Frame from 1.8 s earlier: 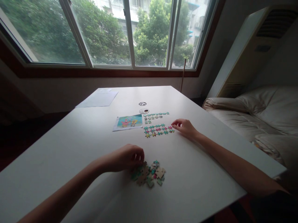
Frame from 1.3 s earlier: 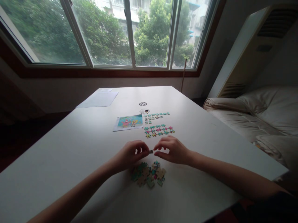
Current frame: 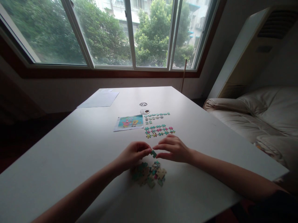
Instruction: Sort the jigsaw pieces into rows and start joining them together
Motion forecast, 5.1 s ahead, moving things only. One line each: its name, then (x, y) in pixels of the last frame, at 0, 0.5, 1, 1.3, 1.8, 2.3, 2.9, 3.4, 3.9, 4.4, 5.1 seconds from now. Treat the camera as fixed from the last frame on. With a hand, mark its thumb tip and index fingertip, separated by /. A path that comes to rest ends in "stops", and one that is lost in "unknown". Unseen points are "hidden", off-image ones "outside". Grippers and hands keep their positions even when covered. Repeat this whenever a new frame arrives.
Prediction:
green jigsaw piece: (153, 154) (157, 143) (165, 131) (162, 129) (153, 121) stops
teal patterned jigsaw piece: hidden hidden hidden hidden (156, 164) (156, 164) (156, 164) (157, 164) (156, 160) (154, 159) (153, 150)
left hand: (153, 151)/(151, 154) (150, 147)/(148, 152) (142, 156)/(141, 159) (141, 160)/(141, 162) (139, 156)/(139, 158) (138, 155)/(138, 157) (140, 156)/(140, 158) (147, 158)/(147, 161) (150, 161)/(153, 162) (150, 160)/(151, 162) (151, 150)/(150, 153)
right hand: (158, 158)/(155, 149) (161, 148)/(158, 140) (167, 136)/(165, 130) (164, 133)/(163, 128) (154, 122)/(155, 121) (155, 123)/(155, 121) (161, 159)/(154, 156) (160, 167)/(155, 163) (158, 165)/(157, 159) (157, 160)/(157, 157) (158, 152)/(157, 150)

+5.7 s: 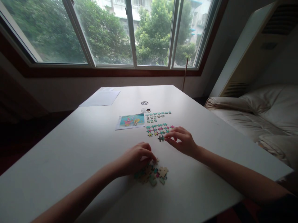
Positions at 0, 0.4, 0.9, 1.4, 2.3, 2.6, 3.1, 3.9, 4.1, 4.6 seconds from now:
teal patterned jigsaw piece: (161, 138) (167, 126) (170, 124) stops
green jigsaw piece with tan back: (156, 161) (152, 153) (151, 151) (151, 151) (151, 150) (150, 148) (151, 142) (159, 136) (162, 133) (162, 132)
left hand: (151, 160)/(158, 163) (149, 153)/(153, 155) (148, 152)/(152, 151) (149, 153)/(151, 151) (149, 151)/(151, 150) (148, 147)/(150, 149) (149, 140)/(147, 147) (148, 142)/(148, 147) (146, 145)/(145, 150) (146, 150)/(144, 154)
right hand: (167, 140)/(165, 139) (170, 126)/(170, 126) (173, 124)/(173, 123) (174, 124)/(173, 124) (175, 123)/(174, 123) (176, 121)/(175, 121) (157, 146)/(158, 144) (164, 138)/(163, 138) (167, 135)/(165, 134) (166, 132)/(165, 131)

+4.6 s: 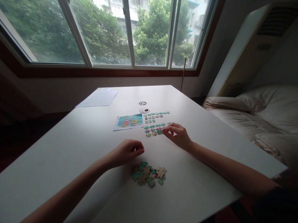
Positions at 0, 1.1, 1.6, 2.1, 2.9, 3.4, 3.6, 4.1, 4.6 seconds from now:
green jigsaw piece with tan back: (160, 132) (160, 120) (158, 120) stops
green edge jigsaw piece: hidden hidden hidden hidden (159, 171) (159, 172) (158, 174) (154, 157) (154, 147)
left hand: (144, 151)/(142, 155) (138, 158)/(138, 160) (139, 159)/(138, 160) (140, 158)/(138, 160) (141, 157)/(138, 160) (142, 158)/(140, 160) (142, 158)/(141, 161) (147, 157)/(147, 160) (153, 150)/(152, 153)
right hand: (164, 133)/(163, 131) (162, 120)/(162, 119) (160, 120)/(160, 120) (161, 120)/(161, 120) (159, 143)/(156, 143) (162, 178)/(155, 173) (163, 182)/(156, 175) (157, 157)/(154, 157) (156, 152)/(158, 150)

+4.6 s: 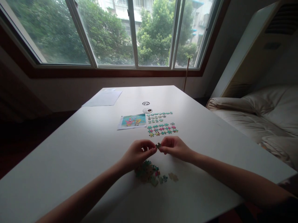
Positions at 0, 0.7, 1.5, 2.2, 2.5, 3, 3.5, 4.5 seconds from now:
green edge jigsaw piece: (158, 146) (157, 145) (166, 132) (170, 115) stops
multicolored jigsaw piece with tan back: (174, 177) (174, 177) (174, 177) (174, 177) (174, 177) (174, 177) (174, 177) (172, 147)
pile of loose jigsaw pieces: (150, 173) (150, 173) (150, 173) (150, 173) (150, 173) (150, 173) (150, 173) (158, 169)
left hand: (157, 150)/(156, 152) (156, 147)/(155, 149) (150, 146)/(148, 149) (148, 147)/(148, 150) (147, 147)/(147, 149) (148, 149)/(147, 152) (135, 178)/(144, 155) (168, 176)/(168, 159)
right hand: (160, 151)/(161, 149) (162, 147)/(161, 145) (171, 133)/(169, 132) (172, 116)/(172, 116) (171, 116)/(171, 116) (168, 116)/(168, 116) (173, 156)/(167, 147) (173, 151)/(174, 148)

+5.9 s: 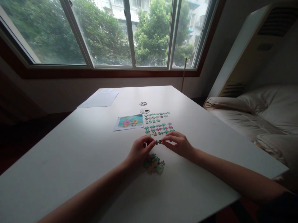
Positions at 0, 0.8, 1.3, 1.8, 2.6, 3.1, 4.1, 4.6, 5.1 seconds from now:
multicolored jigsaw piece with tan back: (159, 142) (171, 127) (178, 130) stops
dark green jigsaw piece: hidden hidden hidden hidden (153, 160) (154, 158) (158, 151) (159, 144) (159, 142)
left hand: (156, 142)/(155, 145) (156, 142)/(155, 146) (156, 144)/(155, 147) (150, 150)/(151, 150) (150, 161)/(153, 161) (151, 160)/(156, 158) (156, 152)/(155, 152) (159, 145)/(157, 146) (158, 143)/(155, 145)
right hand: (164, 143)/(163, 141) (174, 129)/(173, 128) (182, 130)/(181, 129) (180, 130)/(178, 129) (168, 144)/(166, 144) (167, 147)/(165, 147) (165, 150)/(163, 150) (164, 144)/(163, 144) (162, 148)/(161, 140)

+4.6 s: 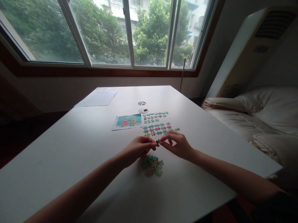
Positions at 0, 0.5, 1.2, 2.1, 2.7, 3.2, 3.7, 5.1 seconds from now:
dark green jigsaw piece: (158, 143) (157, 141) (166, 128) (168, 115) stops
teal jigsaw piece: hidden hidden (145, 157) (145, 157) (145, 157) (143, 155) (146, 143) (154, 132)
left hand: (157, 145)/(156, 146) (156, 143)/(154, 145) (145, 152)/(144, 153) (140, 158)/(141, 156) (141, 158)/(141, 156) (139, 154)/(140, 156) (146, 143)/(144, 146) (148, 138)/(148, 138)
right hand: (162, 143)/(161, 143) (161, 148)/(160, 140) (170, 134)/(168, 128) (170, 117)/(170, 115) (168, 116)/(168, 115) (171, 118)/(170, 116) (158, 137)/(156, 137) (161, 134)/(159, 133)

